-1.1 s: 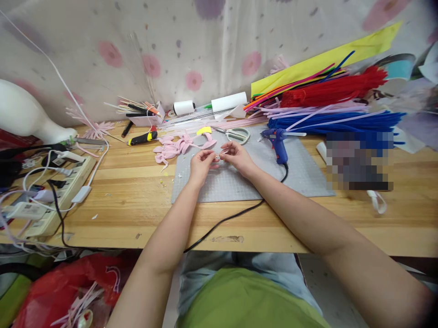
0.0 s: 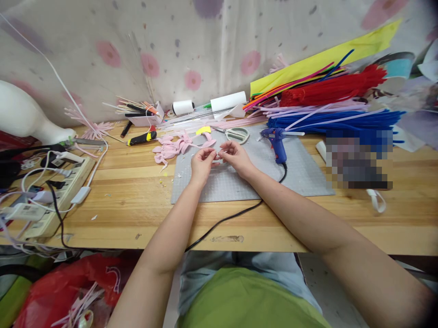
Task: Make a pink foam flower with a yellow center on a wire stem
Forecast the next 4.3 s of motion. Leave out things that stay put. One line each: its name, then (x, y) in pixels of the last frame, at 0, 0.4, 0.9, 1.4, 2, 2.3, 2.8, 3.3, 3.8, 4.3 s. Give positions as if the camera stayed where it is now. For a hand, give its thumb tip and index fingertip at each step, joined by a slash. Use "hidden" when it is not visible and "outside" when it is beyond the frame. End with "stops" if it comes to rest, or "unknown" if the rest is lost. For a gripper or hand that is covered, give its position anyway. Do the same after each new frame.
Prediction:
right hand: (217, 153)/(222, 147) (219, 151)/(223, 147) (219, 154)/(220, 149) (218, 156)/(221, 147) (225, 152)/(228, 144) (220, 158)/(219, 147) (221, 159)/(219, 148) (228, 156)/(224, 146) (220, 158)/(217, 149) (224, 157)/(222, 148)

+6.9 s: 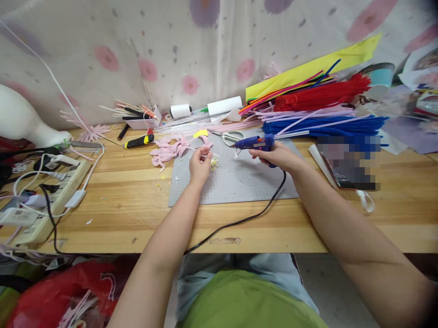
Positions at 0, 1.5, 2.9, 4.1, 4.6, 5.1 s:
blue hot glue gun: (260, 144) (244, 141) (242, 150) (235, 149) (233, 149) (236, 148)
right hand: (248, 151)/(254, 156) (232, 147)/(238, 153) (232, 160)/(243, 164) (225, 160)/(235, 163) (224, 160)/(236, 164) (228, 159)/(238, 162)

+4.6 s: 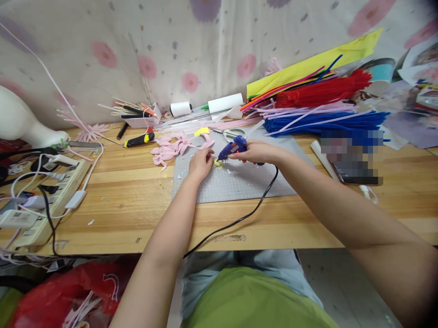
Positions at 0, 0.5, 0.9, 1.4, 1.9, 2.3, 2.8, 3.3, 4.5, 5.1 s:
blue hot glue gun: (235, 147) (239, 146) (251, 139) (237, 147) (240, 148) (244, 147) (241, 148) (239, 149) (244, 147) (240, 150)
right hand: (227, 158)/(238, 161) (231, 156)/(241, 160) (239, 148)/(252, 154) (229, 157)/(239, 161) (231, 157)/(240, 161) (234, 156)/(244, 161) (232, 157)/(242, 161) (230, 158)/(240, 161) (234, 157)/(244, 163) (231, 160)/(243, 165)

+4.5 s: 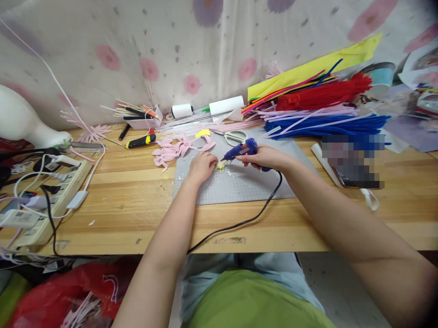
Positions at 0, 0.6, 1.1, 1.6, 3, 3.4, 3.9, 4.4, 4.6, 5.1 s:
left hand: (214, 162)/(218, 163) (212, 163)/(216, 161) (211, 168)/(218, 161) (219, 171)/(224, 156) (216, 163)/(214, 160) stops

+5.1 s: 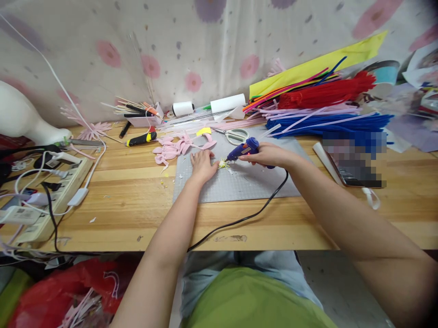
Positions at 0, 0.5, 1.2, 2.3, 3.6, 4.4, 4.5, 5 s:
blue hot glue gun: (246, 149) (243, 150) (241, 149) (275, 143) (275, 147) stops
right hand: (238, 159)/(248, 163) (235, 160)/(244, 163) (234, 160)/(244, 163) (262, 148)/(266, 149) (232, 163)/(234, 164) (221, 155)/(218, 156) (222, 156)/(218, 156) (221, 153)/(214, 151)

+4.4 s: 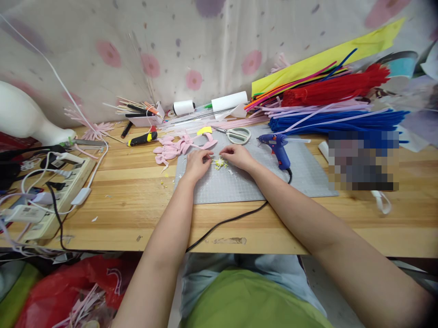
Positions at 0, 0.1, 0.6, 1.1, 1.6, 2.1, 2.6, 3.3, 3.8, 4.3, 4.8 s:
left hand: (210, 160)/(213, 155) (210, 160)/(213, 158) (206, 155)/(210, 151) (204, 153)/(207, 150) (187, 153)/(188, 146) (191, 155)/(193, 149) (210, 161)/(216, 152) stops
right hand: (222, 155)/(219, 156) (222, 155)/(219, 156) (221, 153)/(215, 151) (220, 154)/(211, 151) (219, 155)/(211, 151) (219, 155)/(210, 151) (226, 150)/(217, 148) (225, 152)/(215, 150) (221, 154)/(211, 152) (221, 155)/(211, 151) (219, 161)/(212, 159)

